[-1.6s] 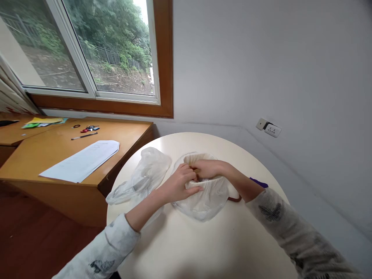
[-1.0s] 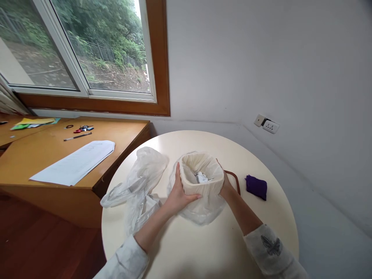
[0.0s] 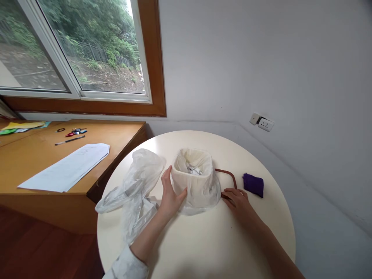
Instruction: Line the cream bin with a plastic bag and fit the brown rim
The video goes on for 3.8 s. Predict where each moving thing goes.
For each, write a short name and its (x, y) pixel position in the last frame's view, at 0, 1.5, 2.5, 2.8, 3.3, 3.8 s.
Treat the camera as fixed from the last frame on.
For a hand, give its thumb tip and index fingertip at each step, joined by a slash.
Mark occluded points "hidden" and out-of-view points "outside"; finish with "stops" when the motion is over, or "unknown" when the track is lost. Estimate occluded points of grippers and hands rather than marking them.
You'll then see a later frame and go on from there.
brown bin rim: (225, 184) (224, 145) (189, 141) (194, 141) (196, 149) (197, 153)
left hand: (186, 187)/(170, 166) (217, 184)/(223, 175) (172, 148)/(172, 138) (177, 149)/(178, 155) (184, 162)/(182, 171) (184, 158)/(184, 155)
right hand: (226, 198)/(221, 196) (224, 161)/(217, 159) (209, 162)/(204, 163) (215, 160)/(209, 160) (216, 158)/(209, 157) (214, 157)/(208, 158)

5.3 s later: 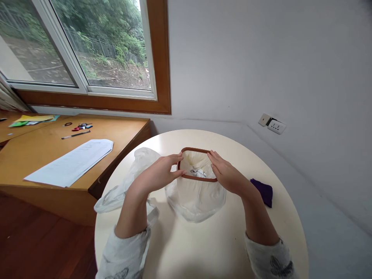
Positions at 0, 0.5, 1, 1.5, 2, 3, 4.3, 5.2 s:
cream bin lined with a plastic bag: (196, 184) (196, 184) (196, 184) (196, 184) (196, 184) (196, 184) (199, 190) (201, 192)
brown bin rim: (198, 164) (198, 164) (198, 164) (200, 164) (200, 164) (200, 165) (201, 169) (206, 171)
left hand: (186, 169)/(190, 168) (185, 170)/(187, 170) (185, 170)/(186, 172) (187, 171)/(187, 170) (185, 159)/(184, 158) (180, 160)/(180, 165) (184, 159)/(183, 163) (193, 165)/(180, 169)
right hand: (213, 165)/(208, 154) (213, 165)/(207, 154) (213, 165)/(208, 154) (215, 157)/(211, 149) (216, 154)/(212, 149) (216, 156)/(212, 151) (220, 165)/(219, 161) (220, 163)/(213, 157)

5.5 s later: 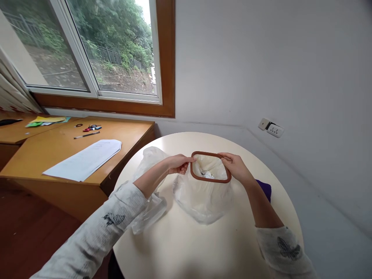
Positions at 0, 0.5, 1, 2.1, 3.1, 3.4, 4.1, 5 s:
brown bin rim: (210, 167) (214, 166) (233, 166) (210, 152) (208, 165) (208, 166) stops
left hand: (199, 159)/(188, 163) (197, 153)/(189, 164) (188, 141)/(185, 151) (198, 153)/(193, 152) (194, 164)/(195, 162) (194, 166)/(193, 163) (209, 162)/(204, 152) (203, 186)/(207, 183)
right hand: (223, 160)/(217, 155) (225, 155)/(221, 156) (235, 139)/(229, 138) (226, 154)/(225, 142) (227, 165)/(224, 166) (226, 168)/(225, 168) (212, 160)/(214, 151) (248, 190)/(254, 183)

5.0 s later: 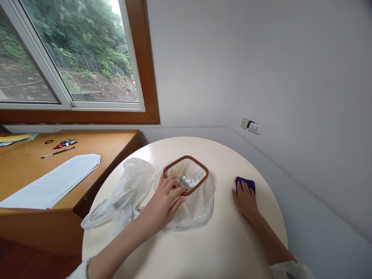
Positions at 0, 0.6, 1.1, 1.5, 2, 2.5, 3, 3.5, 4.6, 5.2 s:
cream bin lined with a plastic bag: (187, 193) (192, 179) (181, 161) (171, 155) (167, 154) stops
brown bin rim: (186, 175) (192, 163) (180, 145) (169, 141) (166, 140) stops
folded purple cloth: (245, 186) (245, 186) (245, 186) (245, 186) (244, 187) (223, 190) (174, 190) (166, 187) stops
left hand: (183, 197)/(189, 192) (197, 179)/(196, 180) (188, 154)/(187, 154) (177, 147)/(177, 147) (174, 145)/(172, 142) (163, 211)/(163, 214) (169, 230)/(169, 234) (166, 234)/(166, 235) (172, 226)/(177, 226) (175, 219)/(177, 223)
right hand: (235, 191)/(239, 183) (235, 191)/(239, 184) (234, 191)/(239, 184) (234, 191)/(239, 184) (234, 192)/(238, 184) (219, 195)/(219, 185) (171, 193)/(169, 187) (173, 192)/(172, 193) (207, 204)/(210, 207) (207, 208)/(208, 211)

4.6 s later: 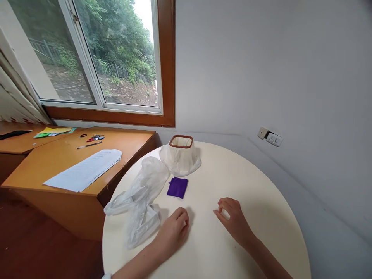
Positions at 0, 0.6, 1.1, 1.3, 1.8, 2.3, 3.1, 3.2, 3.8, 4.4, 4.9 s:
left hand: (183, 226)/(188, 226) (186, 219)/(188, 224) (188, 220)/(193, 219) (191, 223)/(196, 211) (195, 229)/(200, 211) (196, 231)/(200, 210) unknown
right hand: (219, 211)/(221, 215) (218, 215)/(219, 219) (219, 214)/(218, 217) (220, 214)/(218, 216) (219, 214)/(218, 217) (213, 222)/(208, 207) (208, 230)/(203, 209) (208, 230)/(203, 209) unknown

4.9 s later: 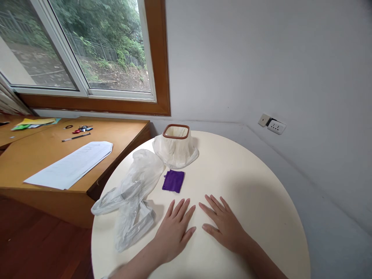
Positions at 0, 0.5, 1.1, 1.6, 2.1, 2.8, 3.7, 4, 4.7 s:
cream bin lined with a plastic bag: (176, 145) (176, 145) (176, 145) (176, 145) (176, 145) (176, 145) (176, 145) (174, 147) (184, 153)
brown bin rim: (176, 132) (176, 132) (176, 132) (176, 132) (176, 132) (176, 132) (176, 132) (175, 132) (186, 138)
left hand: (193, 229)/(197, 206) (194, 229)/(197, 206) (182, 215)/(189, 215) (183, 215)/(188, 217) (181, 215)/(186, 215) (178, 213)/(182, 214) (179, 212)/(178, 194) (179, 213)/(177, 196) (178, 214)/(173, 196)

